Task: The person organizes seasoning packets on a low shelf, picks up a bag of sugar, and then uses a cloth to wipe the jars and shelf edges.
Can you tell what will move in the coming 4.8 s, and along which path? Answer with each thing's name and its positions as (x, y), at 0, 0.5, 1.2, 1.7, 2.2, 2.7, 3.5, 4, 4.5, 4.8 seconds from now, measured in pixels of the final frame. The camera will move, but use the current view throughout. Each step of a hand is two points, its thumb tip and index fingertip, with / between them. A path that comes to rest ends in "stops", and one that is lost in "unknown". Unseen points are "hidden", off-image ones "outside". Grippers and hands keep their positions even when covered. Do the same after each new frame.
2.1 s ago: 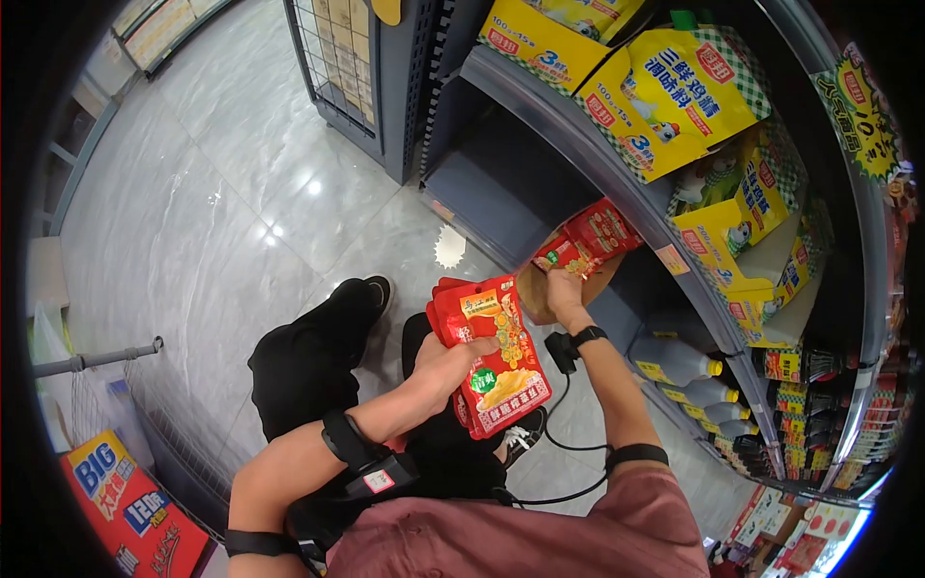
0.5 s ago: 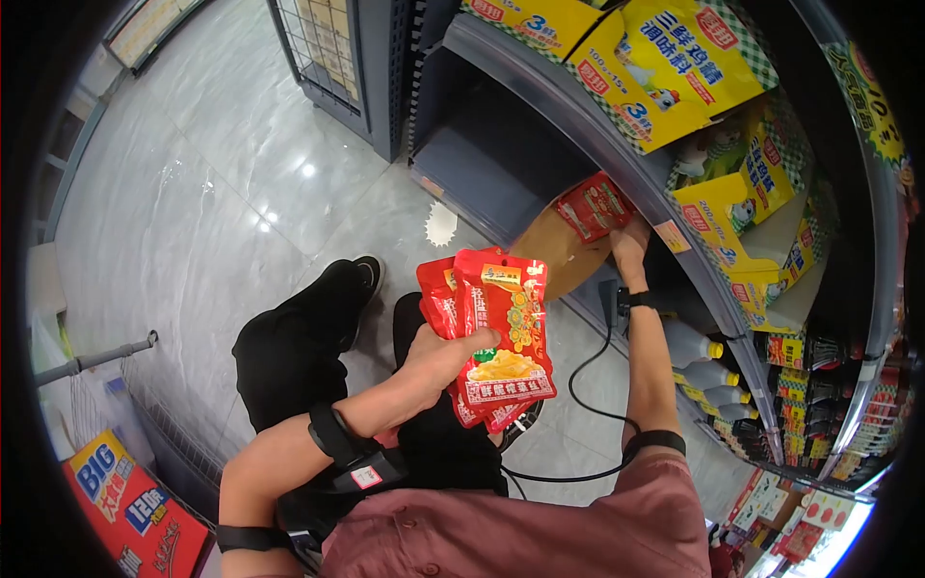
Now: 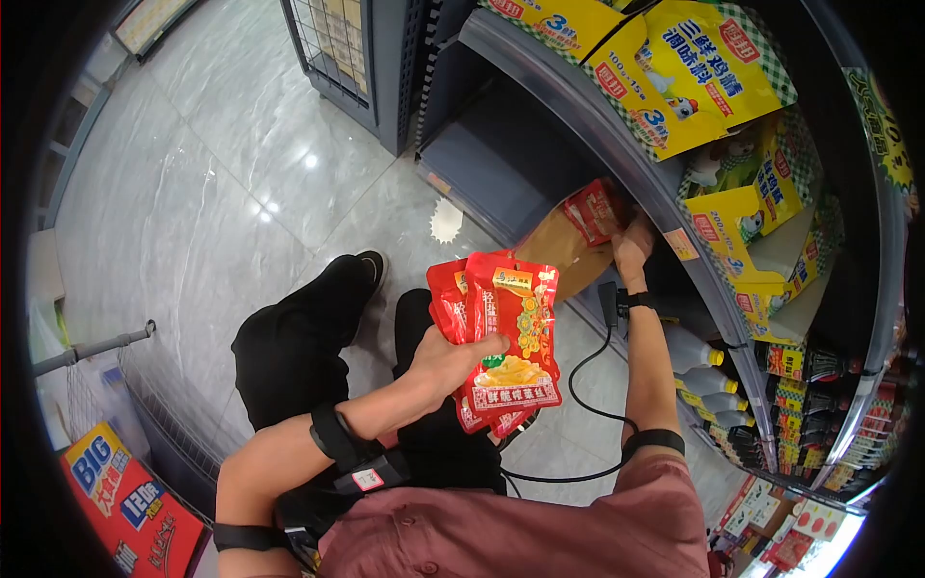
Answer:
stack of red seasoning packets: (493, 347) (508, 353) (539, 414) (544, 422) (544, 410) (542, 407) (541, 386) (545, 370) (605, 238) (576, 211)
red seasoning packet: (513, 332) (525, 339) (549, 414) (551, 427) (553, 414) (550, 408) (545, 384) (571, 351) (625, 234) (562, 215)
red seasoning packet: (593, 212) (628, 247) (642, 283) stops
red and brown cardboard display box: (565, 246) (565, 246) (578, 248) (618, 396) (587, 336) (563, 228) (556, 223) stops
left hand: (505, 341)/(496, 325) (507, 341)/(499, 327) (534, 415)/(529, 377) (533, 422)/(535, 386) (538, 413)/(534, 381) (536, 405)/(526, 370) (531, 343)/(494, 288) (516, 323)/(523, 309) (513, 331)/(502, 330) (510, 336)/(502, 332)
right hand: (610, 218)/(637, 206) (646, 271)/(645, 264) (575, 282)/(574, 275) (578, 361)/(584, 370) (598, 315)/(602, 321) (579, 265)/(578, 247) (519, 376)/(526, 330) (561, 348)/(531, 322) (607, 220)/(616, 211) (583, 215)/(629, 218)

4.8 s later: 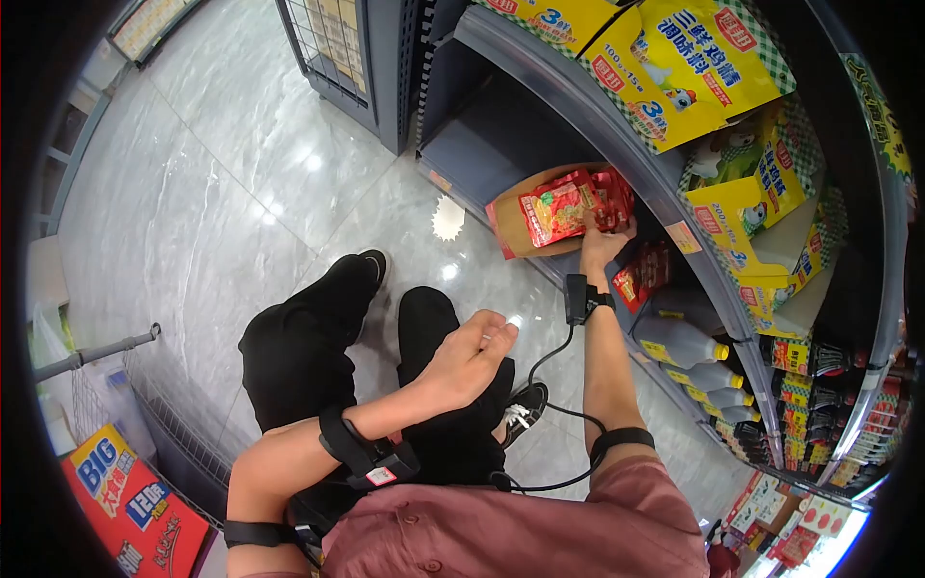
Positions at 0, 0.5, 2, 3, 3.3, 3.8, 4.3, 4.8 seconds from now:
stack of red seasoning packets: (575, 205) (595, 216) stops
red seasoning packet: (642, 276) (642, 276) (639, 269) (611, 263) (588, 253) (590, 245) stops
red seasoning packet: hidden hidden hidden hidden (619, 288) (633, 274) stops
red and brown cardboard display box: (549, 214) (555, 215) (583, 238) stops
left hand: (511, 332)/(503, 328) (510, 341)/(506, 335) (517, 356)/(506, 350) (527, 365)/(515, 358) (525, 363)/(512, 357) (532, 363)/(520, 355) (528, 362)/(516, 354) (522, 366)/(508, 359)
right hand: (585, 210)/(631, 212) (551, 236)/(584, 235) (633, 285)/(636, 284) (655, 268)/(657, 258) (630, 240)/(631, 230) (632, 260)/(640, 266) (612, 295)/(628, 305) (625, 281)/(623, 292)

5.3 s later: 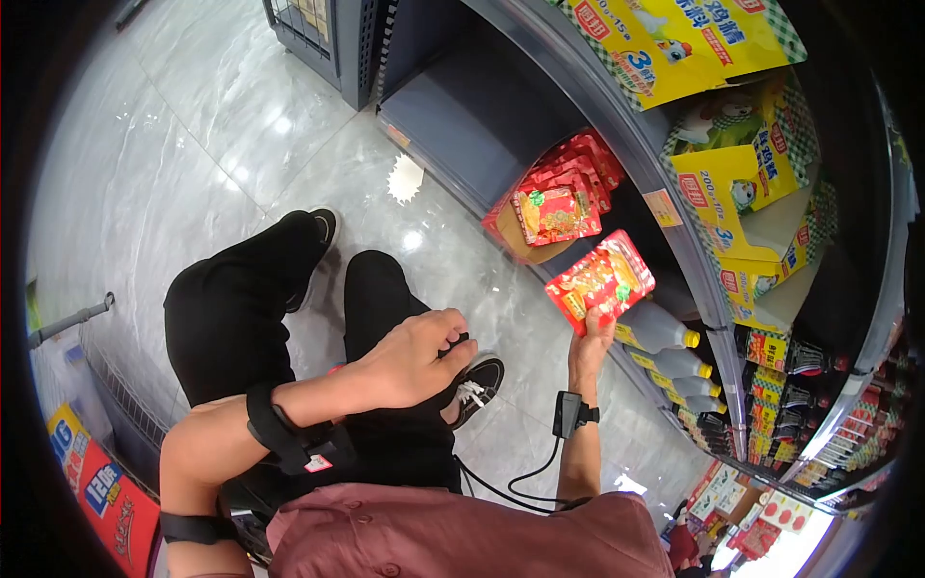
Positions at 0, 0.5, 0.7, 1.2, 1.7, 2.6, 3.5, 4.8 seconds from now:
stack of red seasoning packets: (575, 169) (575, 169) (575, 169) (575, 169) (574, 158) (493, 70) (493, 70) hidden
red seasoning packet: (600, 282) (549, 222) (539, 221) (544, 214) (536, 201) (448, 105) stops
red and brown cardboard display box: (551, 202) (551, 202) (551, 202) (551, 202) (545, 194) (453, 96) stops
left hand: (473, 348)/(462, 333) (474, 342)/(461, 328) (471, 343)/(457, 329) (472, 344)/(459, 334) (470, 345)/(457, 333) (391, 228)/(392, 205) (388, 245)/(393, 214) (239, 330)/(236, 279)
right hand: (603, 309)/(606, 298) (585, 215)/(576, 193) (561, 202)/(555, 175) (542, 237)/(552, 205) (542, 231)/(554, 216) (442, 214)/(436, 206) (305, 293)/(297, 274) (479, 9)/outside

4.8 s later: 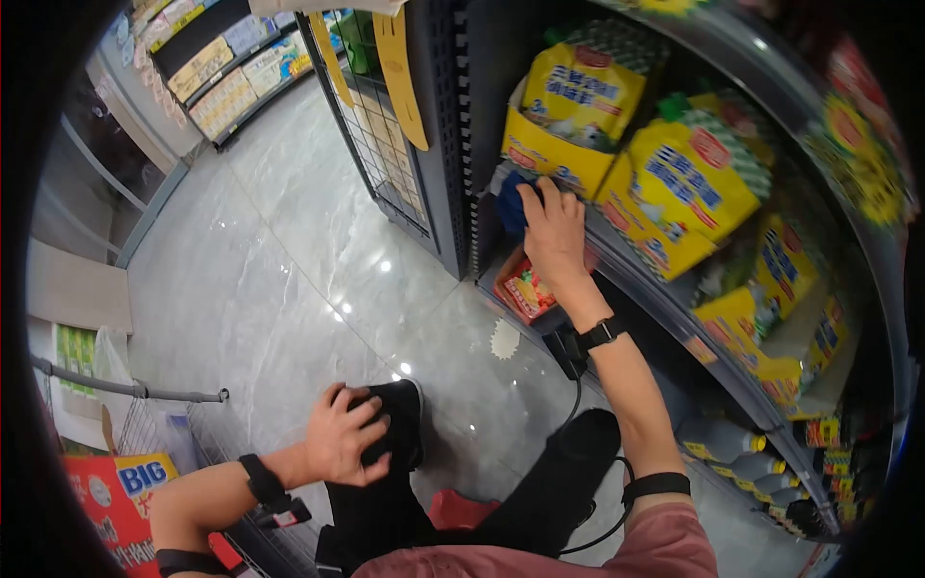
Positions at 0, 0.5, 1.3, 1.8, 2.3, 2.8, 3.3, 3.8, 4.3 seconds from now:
blue cloth: (513, 202) (509, 173) (572, 237) (617, 363) (706, 419) (789, 434) hidden hidden hidden
left hand: (385, 455)/(387, 425) (362, 455)/(370, 427) (377, 509)/(375, 491) (411, 574)/(402, 519) outside unknown
right hand: (533, 225)/(524, 186) (534, 170)/(545, 126) (576, 194)/(593, 145) (674, 348)/(688, 291) (734, 391)/(753, 337) (795, 425)/(813, 377) unknown

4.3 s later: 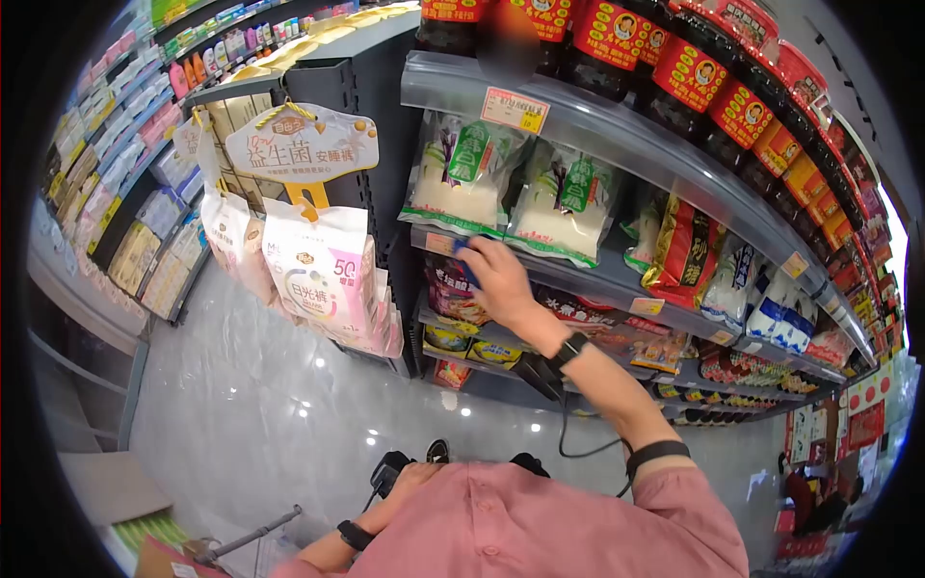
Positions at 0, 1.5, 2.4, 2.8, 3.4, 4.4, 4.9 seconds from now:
blue cloth: (465, 260) (720, 362) (706, 384) (668, 398) (690, 430) (675, 359) (665, 375)
red and gold sugar bag: (685, 251) (685, 251) (685, 251) (685, 251) (694, 264) (647, 408) (629, 416)
left hand: (439, 487)/(445, 467) (680, 370)/(694, 351) (695, 340)/(688, 351) (680, 278)/(668, 262) (699, 254)/(686, 233) (660, 407)/(668, 366) (638, 417)/(655, 392)
right hand: (478, 281)/(462, 254) (713, 365)/(720, 354) (717, 370)/(704, 369) (690, 382)/(672, 374) (711, 422)/(690, 407) (656, 379)/(664, 351) (659, 380)/(663, 364)

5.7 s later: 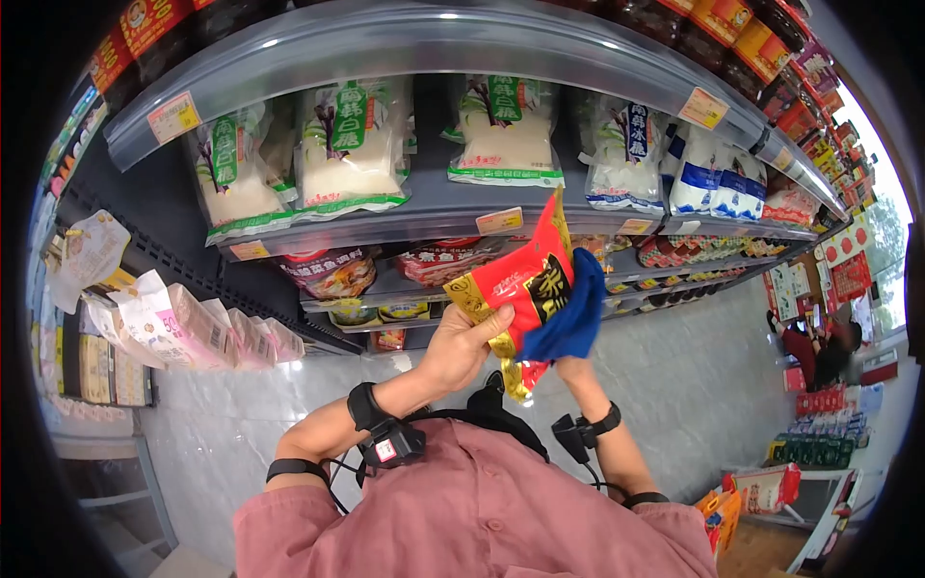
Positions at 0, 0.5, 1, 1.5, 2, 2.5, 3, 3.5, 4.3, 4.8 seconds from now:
blue cloth: (572, 315) (591, 351) (593, 358) (630, 314) (604, 238) (598, 361) (624, 368) (611, 357) (525, 357) (563, 310)
red and gold sugar bag: (520, 293) (535, 282) (532, 258) (519, 266) (583, 330) (564, 285) (532, 136) (533, 154) stops
left hand: (507, 306)/(518, 281) (538, 323)/(536, 283) (566, 338)/(561, 301) (537, 325)/(535, 284) (547, 368)/(553, 302) (536, 326)/(520, 257) (518, 123)/(505, 102) (553, 184)/(534, 102) (535, 350)/(530, 343) (556, 255)/(554, 243)
right hand: (544, 312)/(579, 259) (575, 328)/(591, 297) (565, 348)/(581, 293) (661, 291)/(606, 262) (699, 290)/(625, 253) (604, 316)/(561, 305) (664, 342)/(613, 346) (611, 343)/(583, 354) (557, 352)/(558, 345) (581, 307)/(539, 281)

